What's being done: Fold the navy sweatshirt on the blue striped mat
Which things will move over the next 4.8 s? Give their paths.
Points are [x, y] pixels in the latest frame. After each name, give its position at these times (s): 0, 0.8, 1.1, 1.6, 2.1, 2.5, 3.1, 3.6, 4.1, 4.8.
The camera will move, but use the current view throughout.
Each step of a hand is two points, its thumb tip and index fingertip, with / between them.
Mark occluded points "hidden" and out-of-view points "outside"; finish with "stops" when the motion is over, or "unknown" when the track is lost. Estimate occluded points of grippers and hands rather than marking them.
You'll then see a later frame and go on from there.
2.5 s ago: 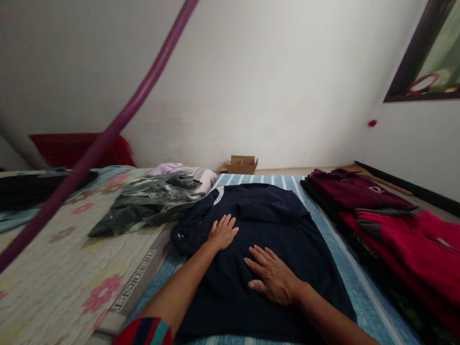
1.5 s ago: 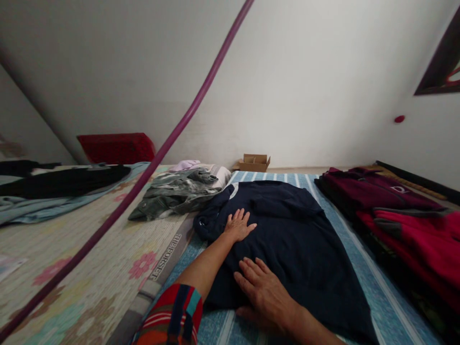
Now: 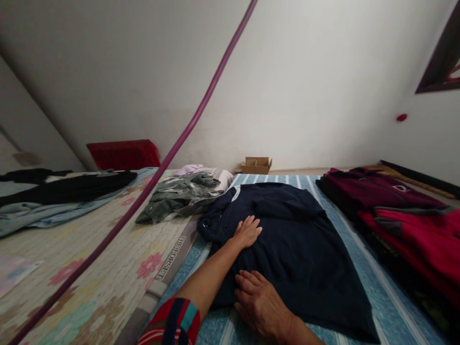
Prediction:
left hand: [260, 228]/[257, 220] [257, 225]/[257, 221] [257, 228]/[256, 221] [255, 227]/[256, 221] [226, 257]/[227, 249] [210, 306]/[221, 288] [191, 310]/[208, 295] [204, 309]/[212, 301] [236, 259]/[230, 246] [231, 259]/[229, 247]
right hand: [237, 307]/[233, 300] [269, 262]/[274, 243] unknown

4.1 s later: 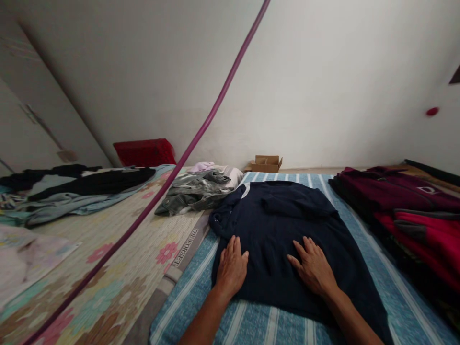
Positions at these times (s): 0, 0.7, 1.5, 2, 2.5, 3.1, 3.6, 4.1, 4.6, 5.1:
navy sweatshirt: [285, 240] [285, 240] [285, 240] [283, 239] [283, 239] [284, 240] [282, 239] [275, 231] stops
left hand: [245, 251]/[240, 239] [240, 251]/[239, 240] [241, 235]/[240, 227] [241, 225]/[241, 222] [239, 222]/[241, 225] [212, 209]/[215, 209] [235, 226]/[240, 225] [247, 236]/[241, 225] [258, 229]/[254, 222] [271, 234]/[261, 222]
right hand: [289, 256]/[294, 242] [293, 251]/[298, 242] [294, 252]/[299, 243] [294, 252]/[299, 243] [295, 253]/[299, 243] [294, 252]/[299, 242] [295, 252]/[299, 242] [296, 245]/[301, 237] [312, 245]/[322, 233] [319, 252]/[331, 241]

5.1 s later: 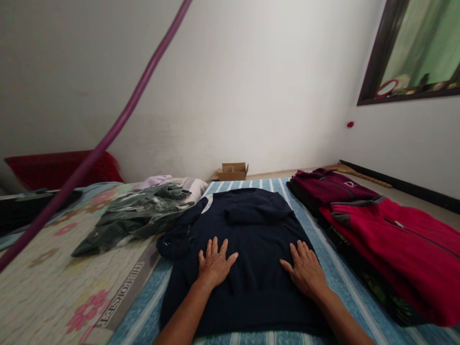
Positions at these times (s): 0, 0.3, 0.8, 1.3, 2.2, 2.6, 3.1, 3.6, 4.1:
navy sweatshirt: [243, 251] [243, 251] [243, 251] [243, 251] [243, 251] [243, 251] [244, 242] [247, 241] [224, 238]
left hand: [235, 253]/[225, 241] [235, 253]/[225, 241] [237, 236]/[233, 225] [237, 220]/[245, 205] [236, 219]/[242, 202] [239, 215]/[245, 206] [247, 195]/[247, 196] [246, 178]/[246, 176] [211, 167]/[208, 165]
right hand: [282, 260]/[291, 245] [279, 254]/[288, 239] [279, 254]/[287, 239] [280, 253]/[286, 239] [281, 250]/[286, 238] [297, 246]/[301, 236] [305, 250]/[311, 256] [307, 258]/[304, 254] [266, 248]/[261, 245]

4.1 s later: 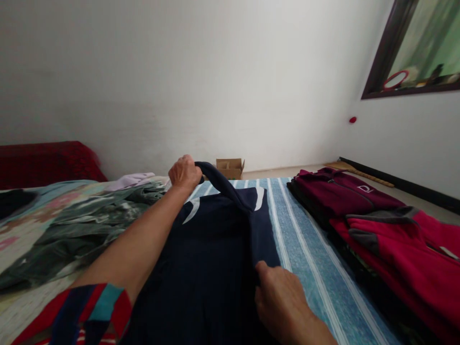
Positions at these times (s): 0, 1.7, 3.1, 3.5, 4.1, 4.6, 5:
navy sweatshirt: [210, 261] [226, 244] [219, 236] [220, 235] [212, 279] stops
left hand: [193, 167]/[190, 164] [255, 186]/[255, 185] [247, 193]/[244, 193] [257, 193]/[255, 191] [268, 211]/[262, 204] [272, 236]/[266, 227] [245, 325]/[247, 298]

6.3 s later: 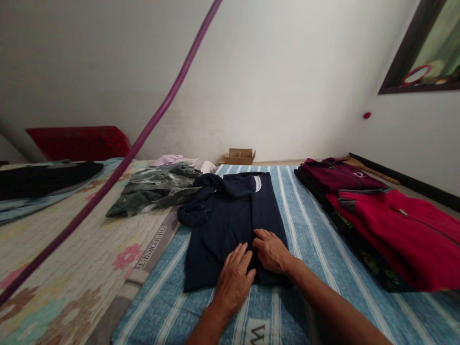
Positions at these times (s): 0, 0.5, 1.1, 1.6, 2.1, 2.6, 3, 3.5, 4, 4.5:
right hand: [260, 250]/[254, 249] [260, 247]/[255, 247] [258, 246]/[251, 237] [255, 249]/[248, 242] [256, 249]/[248, 242] [255, 248]/[247, 242] [254, 249]/[247, 245] stops

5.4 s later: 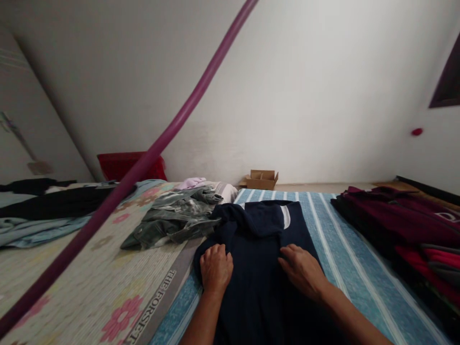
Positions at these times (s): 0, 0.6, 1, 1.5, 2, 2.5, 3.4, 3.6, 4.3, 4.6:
navy sweatshirt: [259, 266] [259, 266] [257, 257] [259, 255] [258, 253] [257, 255] [260, 260] stops
left hand: [226, 254]/[225, 246] [229, 242]/[227, 238] [246, 209]/[241, 214] [254, 220]/[251, 211] [265, 214]/[260, 203] [261, 252]/[274, 241] [254, 234]/[260, 235] [261, 237]/[261, 234] [269, 242]/[265, 232] [271, 243]/[268, 235]
right hand: [282, 260]/[280, 261] [281, 261]/[278, 258] [281, 259]/[279, 259] [282, 257]/[279, 257] [285, 252]/[280, 249] [303, 231]/[297, 234] [301, 248]/[294, 237] [304, 245]/[295, 237] [312, 252]/[300, 238] [311, 265]/[293, 248]

